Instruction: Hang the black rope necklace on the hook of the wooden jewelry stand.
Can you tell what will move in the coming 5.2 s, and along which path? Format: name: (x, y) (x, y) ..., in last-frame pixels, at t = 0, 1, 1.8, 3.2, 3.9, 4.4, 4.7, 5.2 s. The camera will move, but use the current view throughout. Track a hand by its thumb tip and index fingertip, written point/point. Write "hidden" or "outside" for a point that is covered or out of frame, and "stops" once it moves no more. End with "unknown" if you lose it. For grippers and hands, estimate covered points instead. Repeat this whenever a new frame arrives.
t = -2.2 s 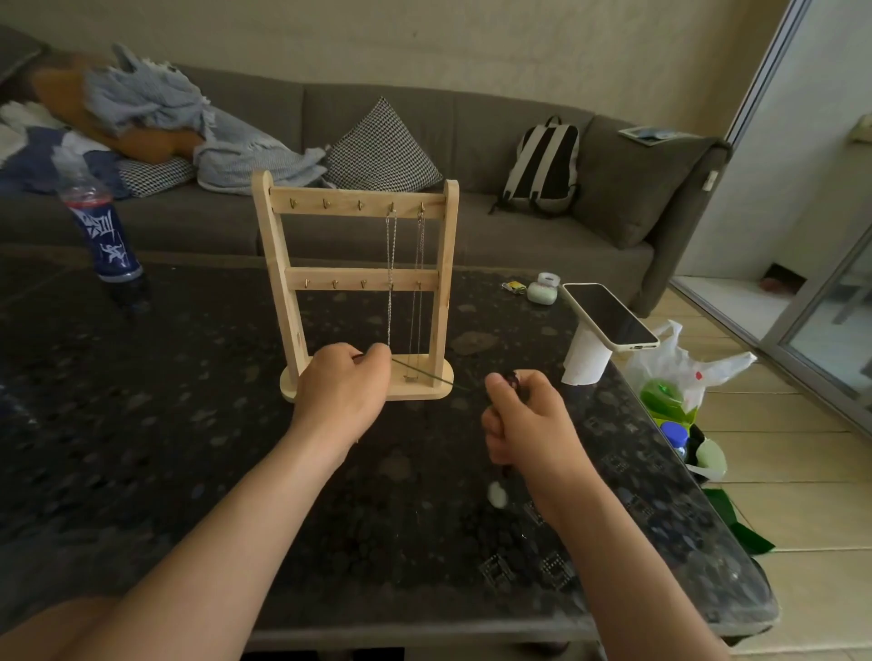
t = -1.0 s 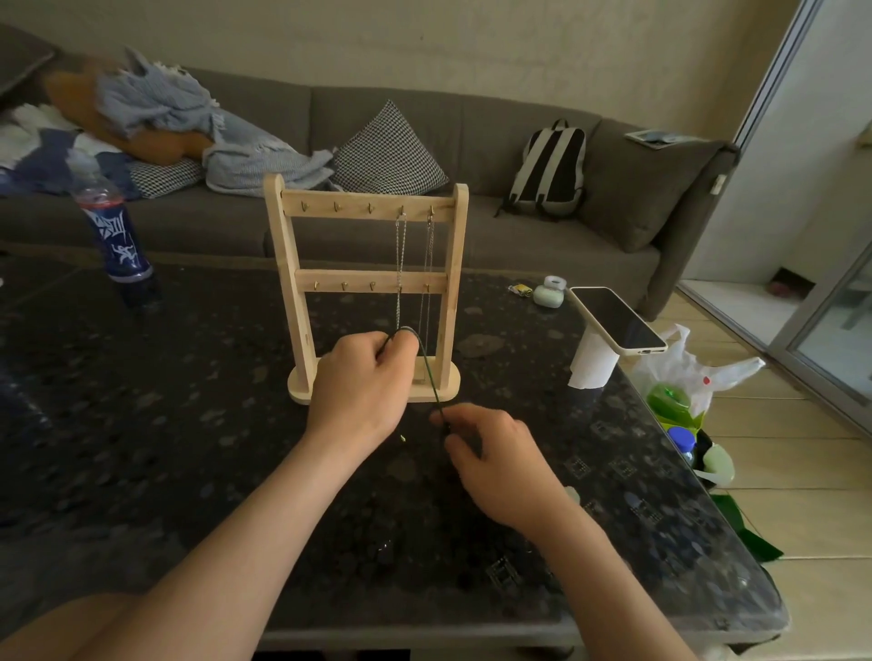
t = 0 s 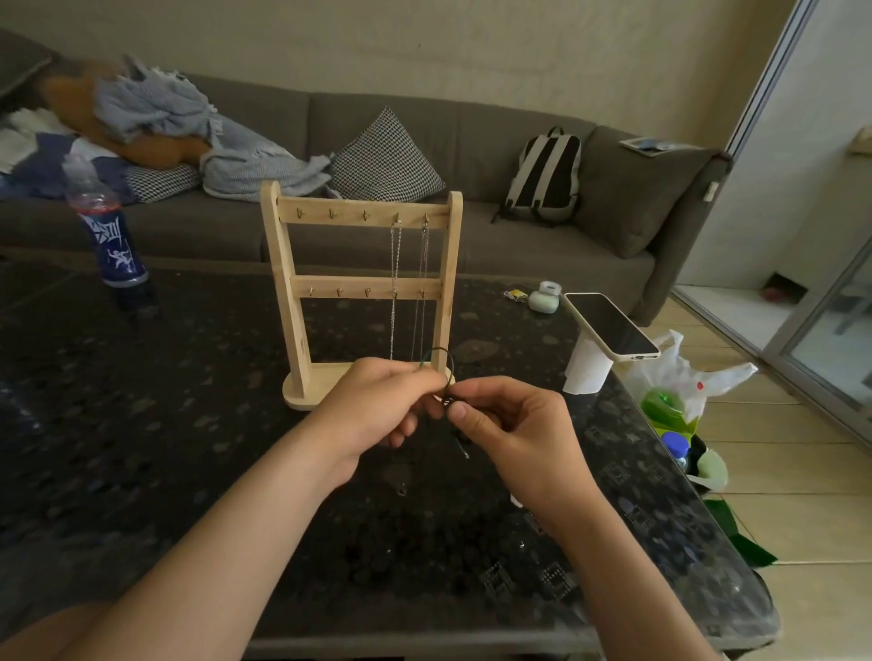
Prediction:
dark green cord necklace with metal charm: (433, 350) (425, 356) (427, 358) (426, 408) (438, 446) (438, 440) (442, 431) (435, 439)
left hand: (444, 371)/(453, 394) (449, 376)/(455, 374) (448, 366)/(464, 371) (452, 373)/(467, 380) (450, 374)/(466, 371) (450, 371)/(461, 365) (458, 374)/(473, 369) (442, 364)/(453, 382)
right hand: (457, 411)/(456, 393) (462, 393)/(459, 381) (475, 379)/(457, 384) (463, 387)/(468, 380) (471, 385)/(458, 401) (466, 382)/(461, 378) (471, 380)/(466, 373) (478, 376)/(477, 364)

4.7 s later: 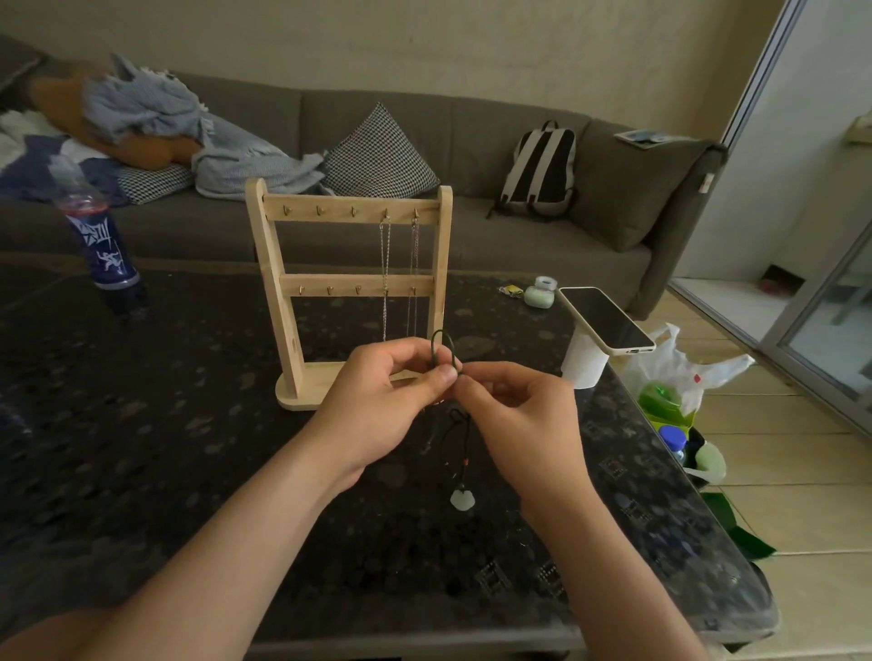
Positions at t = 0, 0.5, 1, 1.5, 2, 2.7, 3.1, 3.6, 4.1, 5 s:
dark green cord necklace with metal charm: (435, 429) (427, 438) (426, 472) (423, 466) (425, 468) stops
black rope necklace with pale jade pendant: (463, 436) (463, 435) (462, 441) (457, 439) (451, 454) (457, 436) (455, 434) (455, 440) (452, 443) (451, 436)
left hand: (450, 371)/(465, 365) (433, 361)/(445, 380) (443, 366)/(455, 372) (450, 388)/(459, 383) (447, 401)/(457, 401) (440, 380)/(453, 380) (438, 378)/(450, 372) (439, 379)/(449, 376) (437, 385)/(449, 384) (437, 379)/(451, 374)
right hand: (463, 377)/(458, 370) (470, 373)/(469, 361) (464, 382)/(462, 368) (462, 384)/(459, 369) (461, 399)/(455, 405) (466, 381)/(456, 380) (467, 382)/(454, 376) (452, 393)/(452, 390) (455, 399)/(457, 411) (459, 384)/(452, 379)

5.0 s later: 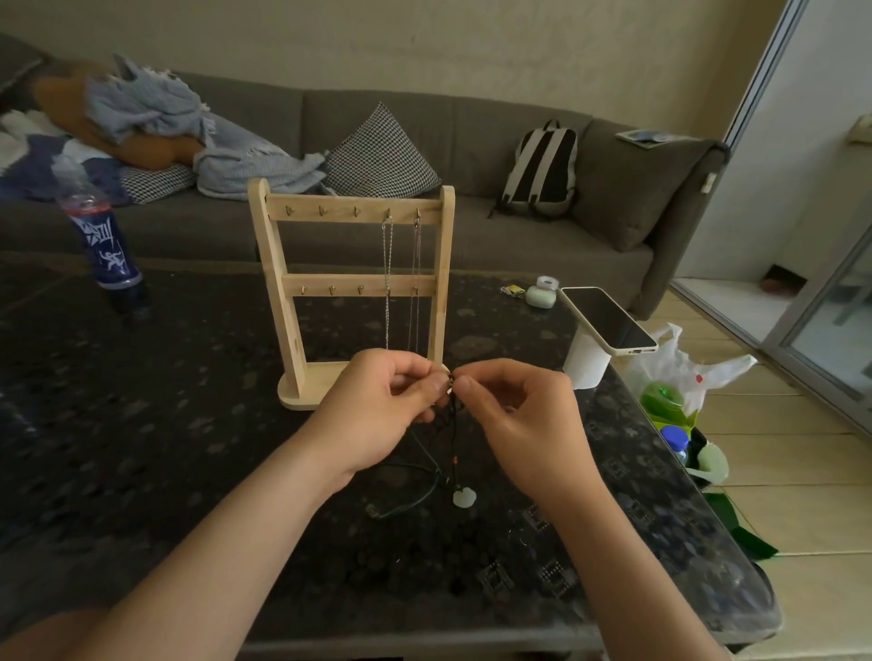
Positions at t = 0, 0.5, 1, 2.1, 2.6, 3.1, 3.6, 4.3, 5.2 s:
dark green cord necklace with metal charm: (435, 469) (435, 482) (414, 492) (409, 487) (405, 483) (405, 488) (408, 481) (407, 473) (381, 511)
black rope necklace with pale jade pendant: (454, 436) (456, 445) (452, 439) (445, 439) (441, 437) (446, 437) (446, 435) (496, 454) (488, 463)
left hand: (440, 379)/(454, 374) (456, 397)/(461, 405) (455, 398)/(459, 395) (450, 389)/(460, 375) (434, 362)/(449, 377) (449, 373)/(458, 375) (448, 367)/(462, 372) (414, 356)/(427, 360) (355, 350)/(369, 358)
right hand: (462, 384)/(455, 378) (468, 392)/(458, 409) (468, 394)/(466, 425) (466, 391)/(461, 398) (471, 392)/(465, 398) (471, 380)/(467, 386) (470, 373)/(468, 360) (515, 384)/(506, 358) (369, 452)/(372, 451)

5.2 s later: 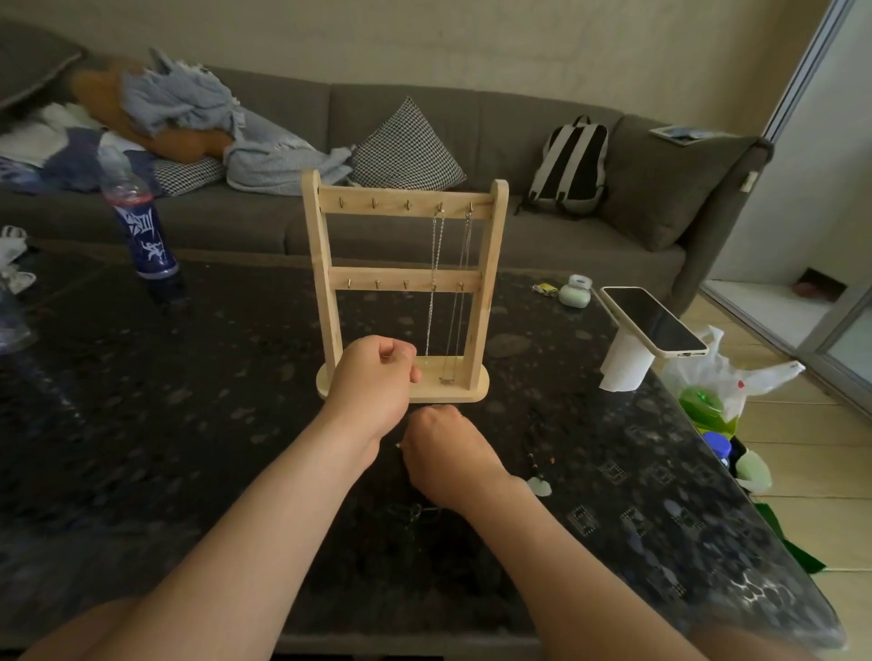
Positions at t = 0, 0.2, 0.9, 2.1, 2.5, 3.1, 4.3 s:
dark green cord necklace with metal charm: (425, 508) (423, 464) (441, 419) (461, 417) (462, 415) (436, 432) (421, 382)
left hand: (402, 345)/(415, 354) (375, 315)/(389, 320) (430, 287)/(444, 286) (468, 320)/(472, 307) (471, 331)/(477, 322) (459, 331)/(466, 318) (399, 265)/(402, 259)
right hand: (409, 448)/(412, 447) (439, 371)/(432, 384) (467, 285)/(454, 292) (480, 307)/(477, 329) (486, 313)/(482, 339) (472, 331)/(471, 336) (430, 278)/(420, 274)

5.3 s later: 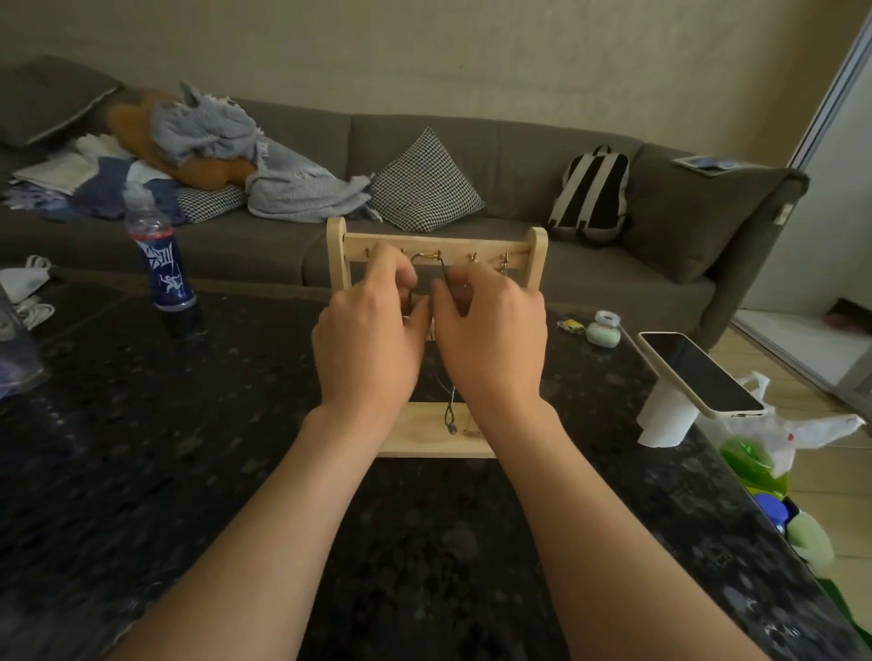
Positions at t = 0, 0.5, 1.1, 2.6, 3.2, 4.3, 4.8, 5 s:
dark green cord necklace with metal charm: (448, 388) (437, 327) stops
black rope necklace with pale jade pendant: (587, 556) (587, 556) (596, 571) (532, 487) (522, 489) (538, 477) (535, 483) (539, 489)
left hand: (425, 291)/(409, 277) (419, 313)/(399, 319) (529, 534)/(532, 530) (481, 404)/(535, 400) (492, 421)/(512, 414) (513, 418)/(519, 404) (503, 391)/(522, 411) (505, 392)/(519, 404)
right hand: (442, 273)/(445, 273) (497, 315)/(493, 345) (565, 536)/(587, 505) (515, 446)/(499, 443) (533, 389)/(523, 395) (540, 406)/(525, 413) (538, 399)/(537, 381) (520, 410)/(525, 408)

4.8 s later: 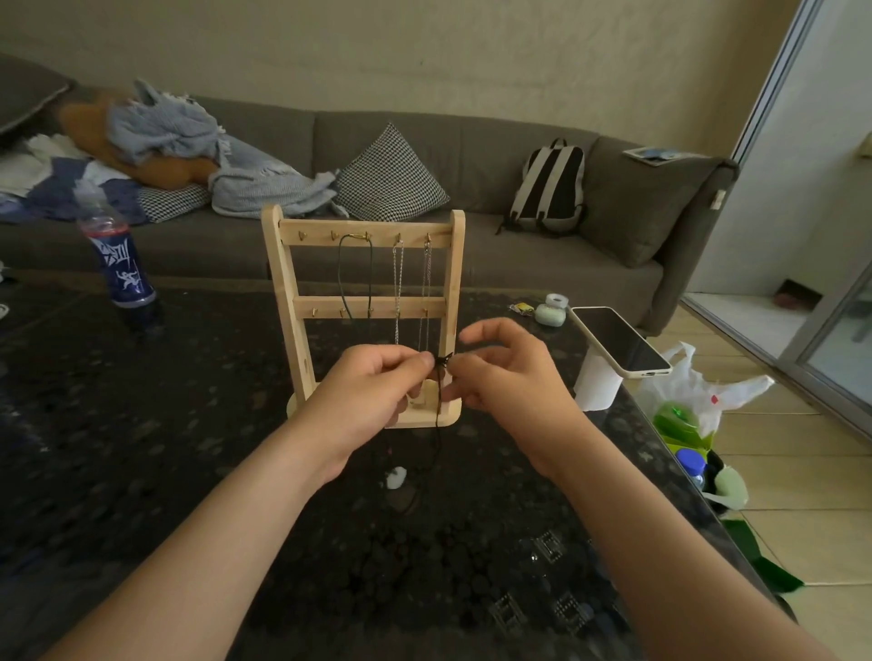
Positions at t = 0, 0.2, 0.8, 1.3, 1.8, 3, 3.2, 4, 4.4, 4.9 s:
black rope necklace with pale jade pendant: (433, 420) (436, 424) (441, 422) (430, 434) (420, 421) (440, 440) (442, 422) (432, 424) (438, 420) (438, 419)
left hand: (426, 355)/(444, 372) (427, 356)/(441, 367) (436, 371)/(441, 370) (427, 371)/(440, 372) (421, 373)/(435, 361) (441, 386)/(440, 386) (430, 370)/(435, 379) (438, 374)/(445, 367) (441, 373)/(450, 375) (439, 364)/(444, 361)
right hand: (456, 361)/(457, 345) (440, 370)/(444, 368) (458, 375)/(445, 386) (443, 378)/(436, 367) (452, 370)/(442, 377) (450, 387)/(448, 389) (463, 371)/(465, 372) (449, 379)/(445, 372) (458, 380)/(449, 387) (453, 370)/(452, 370)

